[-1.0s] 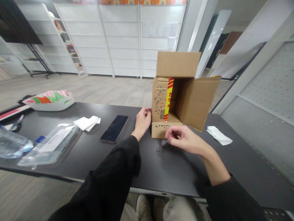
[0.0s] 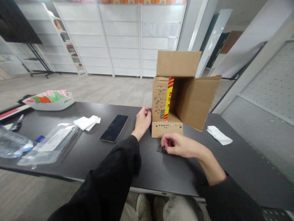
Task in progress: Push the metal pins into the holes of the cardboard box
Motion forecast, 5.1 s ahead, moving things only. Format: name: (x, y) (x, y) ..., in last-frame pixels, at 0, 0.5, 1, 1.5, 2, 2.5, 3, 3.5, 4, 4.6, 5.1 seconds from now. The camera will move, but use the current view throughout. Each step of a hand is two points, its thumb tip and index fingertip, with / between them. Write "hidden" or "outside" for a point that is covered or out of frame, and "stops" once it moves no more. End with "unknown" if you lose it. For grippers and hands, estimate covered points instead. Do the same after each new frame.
right hand: (169, 151)/(164, 148) (168, 150)/(163, 149) (167, 148)/(162, 147) (172, 130)/(169, 128) (173, 128)/(171, 126) (171, 128)/(170, 126) (171, 128)/(171, 126) (171, 128)/(171, 125) (170, 127)/(171, 125) (169, 127)/(170, 125) (168, 125)/(170, 124)

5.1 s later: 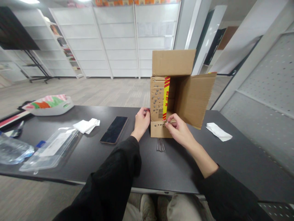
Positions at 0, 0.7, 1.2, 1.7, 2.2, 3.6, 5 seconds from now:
thin metal pin: (165, 124) (165, 127) (165, 134) (166, 146) stops
right hand: (166, 124)/(169, 123) (165, 127)/(168, 127) (167, 135)/(168, 135) (172, 153)/(170, 155) (171, 153)/(168, 155) (174, 133)/(172, 129) (170, 126)/(170, 125)

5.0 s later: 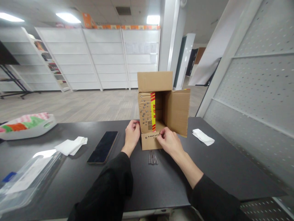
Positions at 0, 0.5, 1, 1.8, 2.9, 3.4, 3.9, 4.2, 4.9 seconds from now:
thin metal pin: (158, 135) (158, 135) (157, 136) (157, 143) (157, 157) stops
right hand: (160, 136)/(161, 136) (160, 136)/(161, 136) (160, 136)/(159, 136) (163, 151)/(159, 152) (165, 166)/(160, 166) (164, 165)/(159, 165) (166, 152)/(162, 150) (167, 139)/(164, 136) (164, 136)/(164, 136)

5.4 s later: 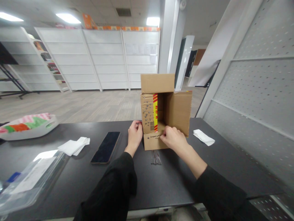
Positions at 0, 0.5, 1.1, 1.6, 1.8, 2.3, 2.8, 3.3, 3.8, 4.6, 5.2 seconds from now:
thin metal pin: (160, 136) (159, 136) (159, 134) (164, 130) (164, 141) (160, 159) (161, 159) hidden hidden hidden hidden
left hand: (141, 123)/(142, 124) (141, 123)/(142, 125) (141, 123)/(142, 125) (141, 123)/(142, 125) (141, 123)/(142, 125) (141, 124)/(142, 124) (139, 125)/(140, 125) (136, 132)/(136, 133) (134, 148)/(135, 148) (138, 149)/(140, 148) (139, 151)/(141, 150)
right hand: (165, 136)/(166, 135) (164, 135)/(165, 134) (164, 134)/(163, 134) (170, 129)/(168, 129) (171, 147)/(167, 147) (166, 165)/(161, 167) (167, 166)/(162, 164) (165, 164)/(161, 162) (165, 158)/(162, 158) (165, 157)/(162, 157) (161, 161)/(158, 155)

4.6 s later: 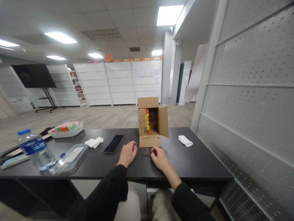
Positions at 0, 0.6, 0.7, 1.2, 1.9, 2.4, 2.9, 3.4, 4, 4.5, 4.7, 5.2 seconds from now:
thin metal pin: hidden hidden hidden hidden hidden hidden hidden hidden (142, 149) (142, 138) (144, 134) (144, 133)
left hand: (135, 146)/(137, 146) (136, 148)/(137, 148) (136, 148)/(138, 148) (136, 148)/(138, 148) (136, 140)/(138, 138) (137, 126)/(138, 124) (139, 129)/(140, 127) stops
right hand: (154, 153)/(151, 153) (149, 155)/(148, 151) (148, 156)/(147, 151) (144, 158)/(142, 150) (144, 158)/(142, 151) (142, 157)/(141, 152) (142, 158)/(142, 152) (143, 158)/(143, 153) (142, 156)/(142, 153) (144, 141)/(144, 144) (147, 136)/(146, 138) (147, 136)/(146, 138)

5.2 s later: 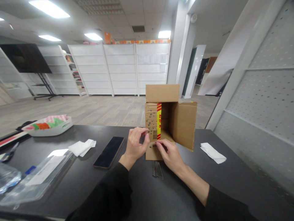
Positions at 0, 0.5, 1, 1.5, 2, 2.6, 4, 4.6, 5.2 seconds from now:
right hand: (158, 144)/(155, 146) (154, 145)/(155, 147) (154, 147)/(154, 148) (154, 150)/(152, 149) (152, 167)/(152, 162) (152, 183)/(151, 168) (159, 150)/(157, 151) (159, 147)/(157, 147) (157, 147)/(156, 148)

